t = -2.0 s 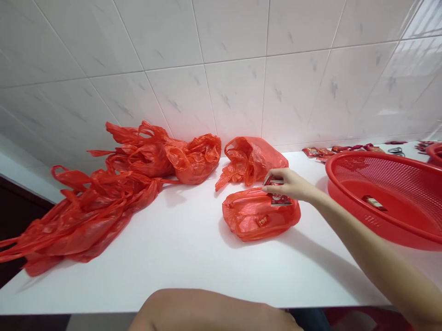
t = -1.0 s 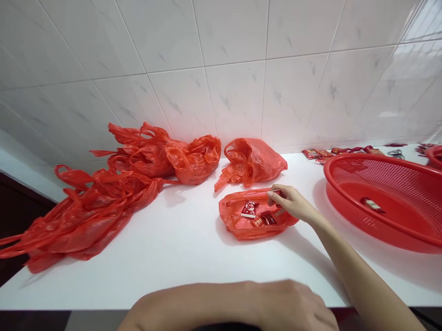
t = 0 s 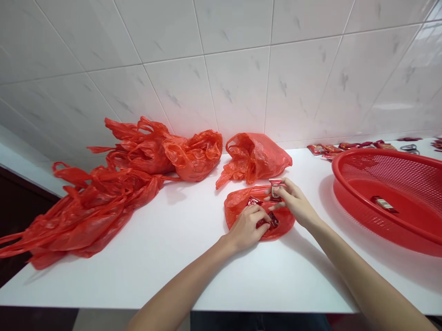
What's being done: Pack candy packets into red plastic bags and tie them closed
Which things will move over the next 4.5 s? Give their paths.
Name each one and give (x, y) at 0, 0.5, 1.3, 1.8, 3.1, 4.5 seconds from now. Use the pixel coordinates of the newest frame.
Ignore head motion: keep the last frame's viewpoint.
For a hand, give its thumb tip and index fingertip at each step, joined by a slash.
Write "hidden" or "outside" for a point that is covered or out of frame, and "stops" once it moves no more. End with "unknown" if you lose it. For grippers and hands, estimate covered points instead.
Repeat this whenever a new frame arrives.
red plastic bag: (258, 211) (258, 211) (258, 211) (260, 216) (259, 209) (274, 207)
handful of red and white candy packets: (275, 193) (261, 206) (256, 208) (257, 214) (254, 204) hidden
left hand: (267, 223)/(271, 225) (253, 208)/(255, 210) (249, 202)/(251, 209) (258, 236)/(257, 203) (229, 205)/(234, 191) (273, 149)/(256, 126)
right hand: (272, 188)/(272, 187) (264, 196)/(261, 195) (259, 202)/(257, 202) (268, 223)/(258, 203) (287, 206)/(282, 197) (272, 122)/(272, 128)

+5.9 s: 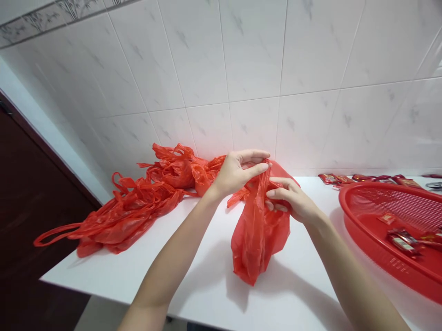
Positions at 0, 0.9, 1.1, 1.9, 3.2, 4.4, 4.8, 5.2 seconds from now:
red plastic bag: (258, 225) (274, 215) (274, 213) (268, 218) (247, 197) (164, 208) (154, 218) (154, 218)
red plastic bag: (237, 197) (237, 197) (237, 197) (237, 197) (237, 197) (237, 197) (237, 197) (252, 191)
left hand: (271, 167)/(273, 157) (266, 203)/(277, 206) (267, 205)/(271, 208) (268, 180)/(274, 191) (234, 169)/(231, 176) (156, 180)/(157, 183) (191, 187)/(192, 183) (242, 201)/(247, 193)
right hand: (262, 192)/(268, 199) (267, 178)/(265, 184) (266, 179)/(264, 184) (270, 182)/(271, 192) (277, 186)/(277, 199) (300, 166)/(302, 173) (291, 172)/(292, 178) (286, 177)/(284, 182)

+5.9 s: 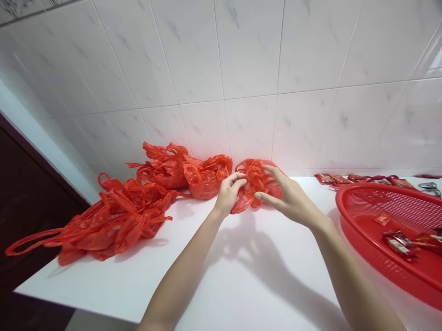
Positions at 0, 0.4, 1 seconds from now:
red plastic bag: (251, 187) (263, 191) (262, 201)
left hand: (246, 180)/(246, 180) (238, 180)/(238, 178) (245, 188)/(253, 187)
right hand: (257, 192)/(259, 169) (294, 176)/(286, 168) (286, 191)/(282, 191)

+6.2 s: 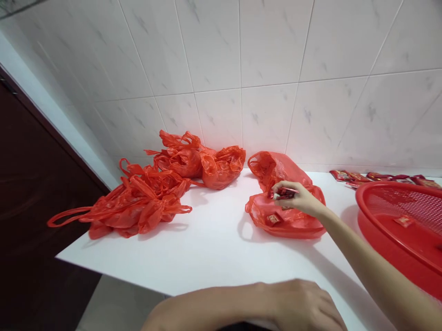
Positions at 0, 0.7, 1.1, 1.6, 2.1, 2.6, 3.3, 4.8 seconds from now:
red plastic bag: (285, 216) (283, 215) (285, 216) (279, 213) (276, 214) (274, 220) stops
handful of red and gold candy packets: (285, 194) (281, 208) (284, 210) (285, 209) (276, 214) (275, 216) (274, 216) (271, 215)
left hand: outside (253, 214)/(258, 204) (263, 214)/(263, 221) (243, 208)/(254, 204) (243, 208)/(254, 202) unknown
right hand: (274, 202)/(276, 195) (284, 209)/(279, 198) (287, 204)/(280, 199) (289, 209)/(285, 199) (285, 218)/(278, 210) (284, 211)/(282, 209) (286, 208)/(283, 208) (282, 215)/(283, 218)

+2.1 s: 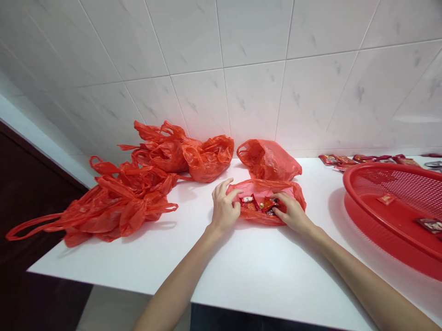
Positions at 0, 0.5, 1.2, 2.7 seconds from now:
right hand: (275, 207)/(268, 200) (274, 200)/(272, 199) (275, 198)/(273, 197) (271, 205)/(273, 208)

